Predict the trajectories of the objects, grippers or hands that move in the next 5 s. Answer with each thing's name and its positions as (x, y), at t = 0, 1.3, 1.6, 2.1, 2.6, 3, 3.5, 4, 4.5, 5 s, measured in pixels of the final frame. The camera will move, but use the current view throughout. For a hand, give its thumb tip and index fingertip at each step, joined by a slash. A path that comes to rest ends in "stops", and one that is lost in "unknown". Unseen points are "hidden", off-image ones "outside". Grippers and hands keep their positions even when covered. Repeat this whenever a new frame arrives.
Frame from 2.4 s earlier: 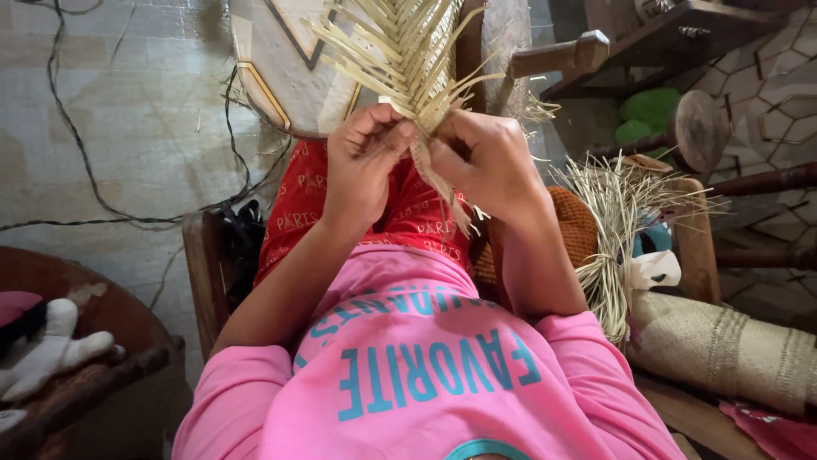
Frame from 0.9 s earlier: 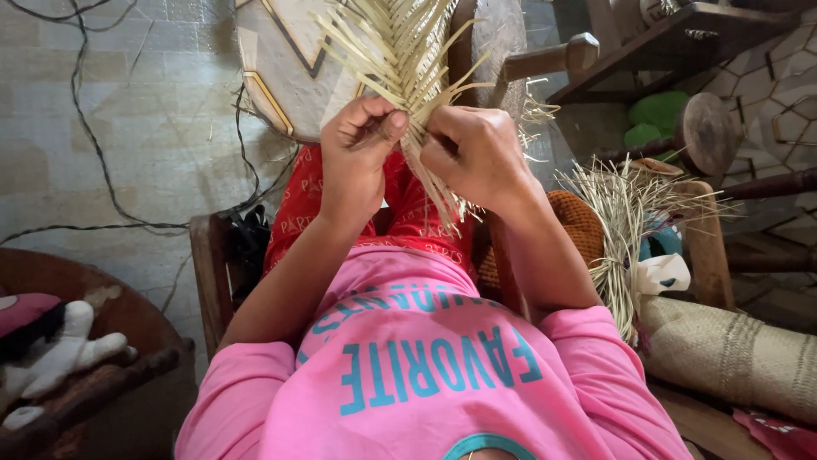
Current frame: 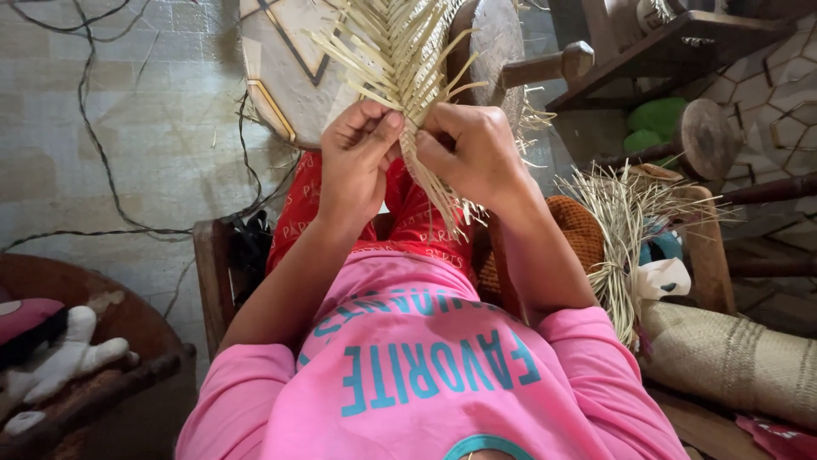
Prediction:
partly woven straw hat: (411, 66) (405, 81) stops
left hand: (403, 114)/(391, 119) (389, 140)/(384, 117) (394, 144)/(386, 117) (394, 146)/(391, 122) (397, 130)/(396, 119) (405, 124)/(403, 130) (394, 148)/(395, 119) (400, 154)/(390, 118) (400, 152)/(388, 118) (410, 158)/(396, 129)
right hand: (414, 140)/(434, 148) (427, 142)/(437, 149) (426, 138)/(439, 147) (472, 84)/(469, 76) (444, 67)/(454, 81) (448, 56)/(453, 77) (461, 69)/(469, 70) (437, 178)/(431, 175) (427, 169)/(423, 161) (418, 173)/(434, 178)

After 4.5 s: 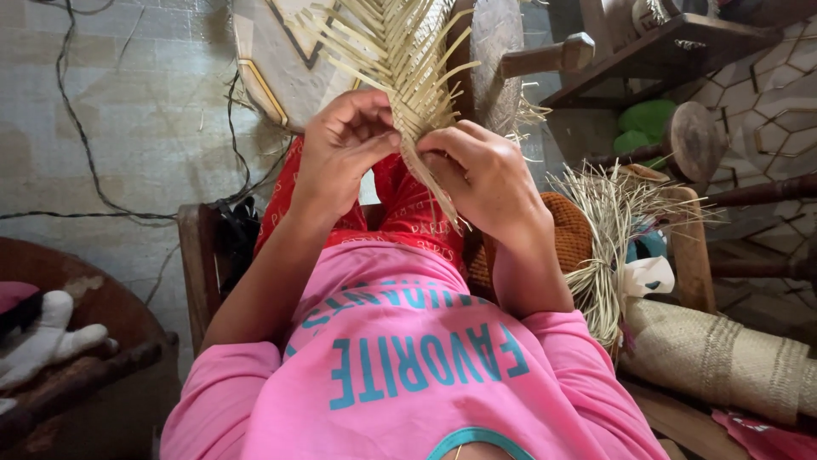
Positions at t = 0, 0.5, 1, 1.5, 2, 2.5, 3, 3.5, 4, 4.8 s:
partly woven straw hat: (408, 66) (411, 64) (412, 61) (410, 68) (410, 70) (412, 65) (413, 66) (410, 63) (410, 57) (413, 35)
left hand: (398, 137)/(387, 101) (409, 143)/(396, 113) (411, 139)/(395, 116) (396, 122)/(384, 111) (388, 135)/(387, 117) (381, 109)/(383, 101) (389, 114)/(383, 104) (398, 114)/(387, 101) (391, 106)/(381, 101) (379, 46)/(388, 16)
right hand: (426, 155)/(422, 146) (417, 159)/(433, 165) (426, 158)/(441, 168) (426, 157)/(438, 165) (424, 153)/(438, 158) (423, 160)/(437, 165) (440, 143)/(449, 153) (423, 144)/(438, 153) (453, 148)/(460, 159) (561, 38)/(553, 45)

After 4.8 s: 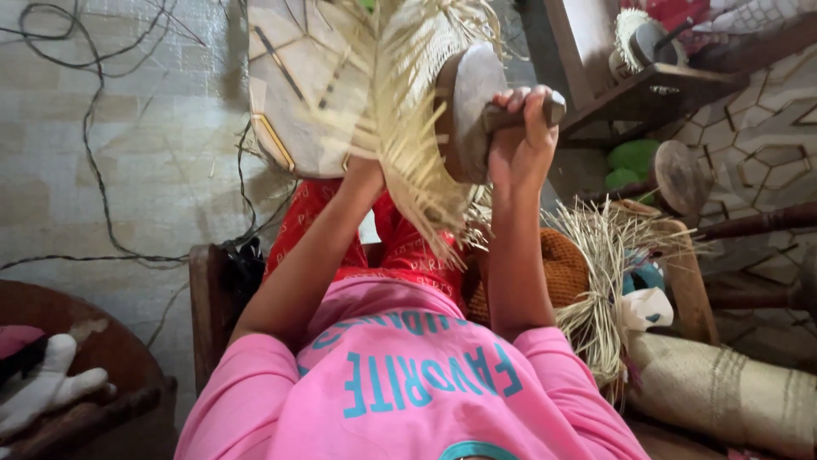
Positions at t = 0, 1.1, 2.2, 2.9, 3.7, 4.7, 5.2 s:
partly woven straw hat: (408, 96) (416, 147) (396, 133) (397, 134) (396, 131) stops
left hand: (379, 105)/(387, 81) (409, 215)/(411, 194) (389, 188)/(385, 185) (386, 181)/(383, 183) (383, 184)/(383, 187) (383, 179)/(379, 177) (384, 175)/(377, 175)
right hand: (536, 96)/(529, 102) (489, 213)/(490, 218) (404, 200)/(414, 207) (411, 207)/(424, 215) (427, 209)/(437, 219) (408, 200)/(403, 199) (408, 186)/(411, 192)

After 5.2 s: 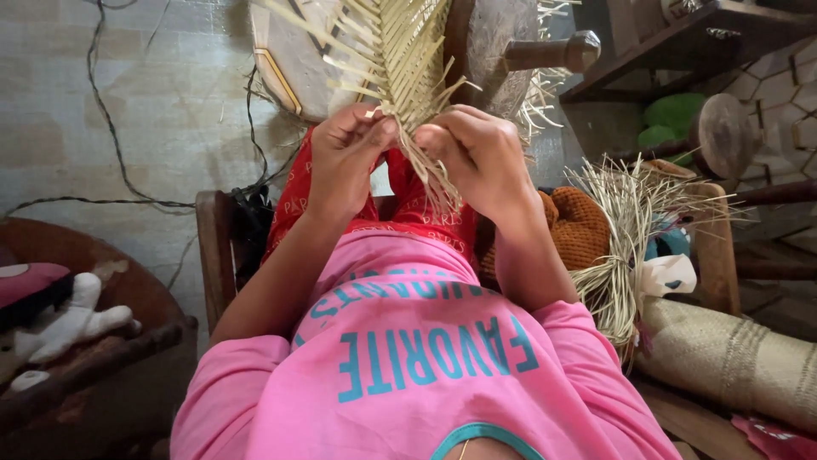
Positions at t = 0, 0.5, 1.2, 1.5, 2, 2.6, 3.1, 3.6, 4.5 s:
partly woven straw hat: (411, 61) (407, 58) (410, 48) (410, 47) (411, 43) (409, 40) (409, 38) (415, 40) (417, 32)
left hand: (394, 120)/(386, 120) (394, 124)/(385, 120) (392, 114)/(388, 112) (400, 119)/(389, 113) (390, 114)/(384, 113) (388, 112)/(383, 108) (387, 107)/(376, 109) (385, 102)/(377, 102) (399, 99)/(386, 101)
right hand: (419, 133)/(423, 140) (409, 142)/(426, 149) (428, 132)/(435, 141) (409, 134)/(427, 147) (416, 145)/(430, 151) (398, 127)/(417, 137) (409, 138)/(435, 153) (440, 128)/(447, 145) (412, 132)/(431, 142)

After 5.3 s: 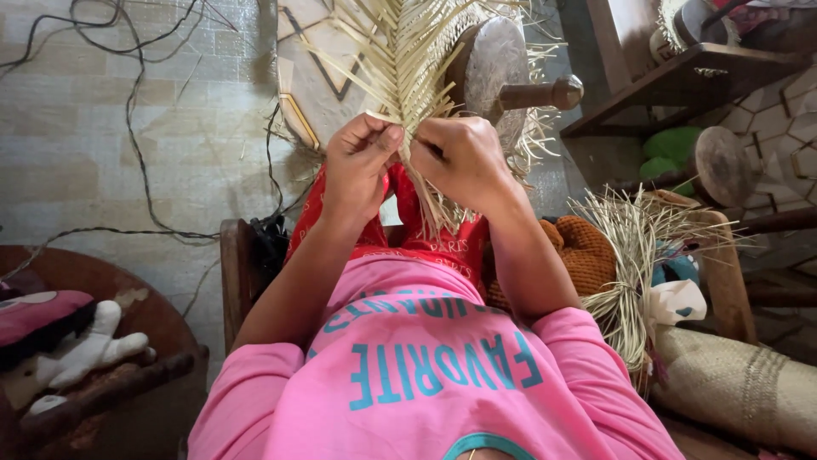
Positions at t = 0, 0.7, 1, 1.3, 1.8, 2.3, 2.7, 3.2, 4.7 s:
left hand: (404, 126)/(398, 132) (401, 124)/(394, 127) (396, 121)/(393, 127) (397, 119)/(398, 126) (405, 116)/(401, 128) (410, 118)/(400, 122) (408, 113)/(401, 119) (394, 119)/(393, 117) (391, 112)/(384, 117)
right hand: (413, 149)/(434, 157) (425, 133)/(434, 144) (408, 131)/(428, 134) (412, 144)/(430, 151) (418, 157)/(439, 164) (417, 137)/(426, 148) (418, 145)/(431, 157) (433, 147)/(444, 163) (407, 127)/(420, 134)

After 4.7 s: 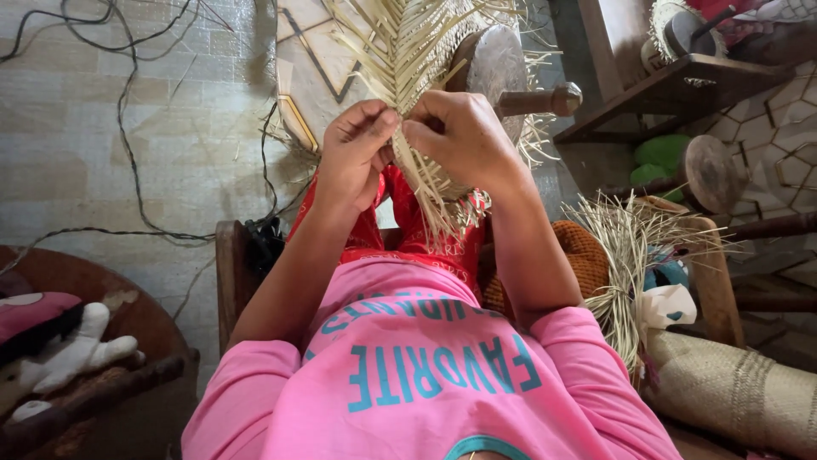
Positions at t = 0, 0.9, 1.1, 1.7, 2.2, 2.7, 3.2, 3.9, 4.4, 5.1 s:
left hand: (392, 113)/(384, 118) (383, 103)/(382, 111) (390, 102)/(386, 107) (391, 98)/(382, 103) (385, 96)/(385, 102) (400, 99)/(388, 97) (401, 93)/(390, 93) (395, 111)/(386, 93) (399, 111)/(385, 100) (394, 111)/(390, 94)
right hand: (408, 128)/(421, 135) (424, 154)/(438, 168) (427, 120)/(433, 145) (407, 134)/(425, 142) (424, 138)/(437, 151) (410, 122)/(424, 130) (410, 140)/(428, 147) (424, 130)/(419, 127) (420, 130)/(424, 131) (437, 70)/(430, 78)

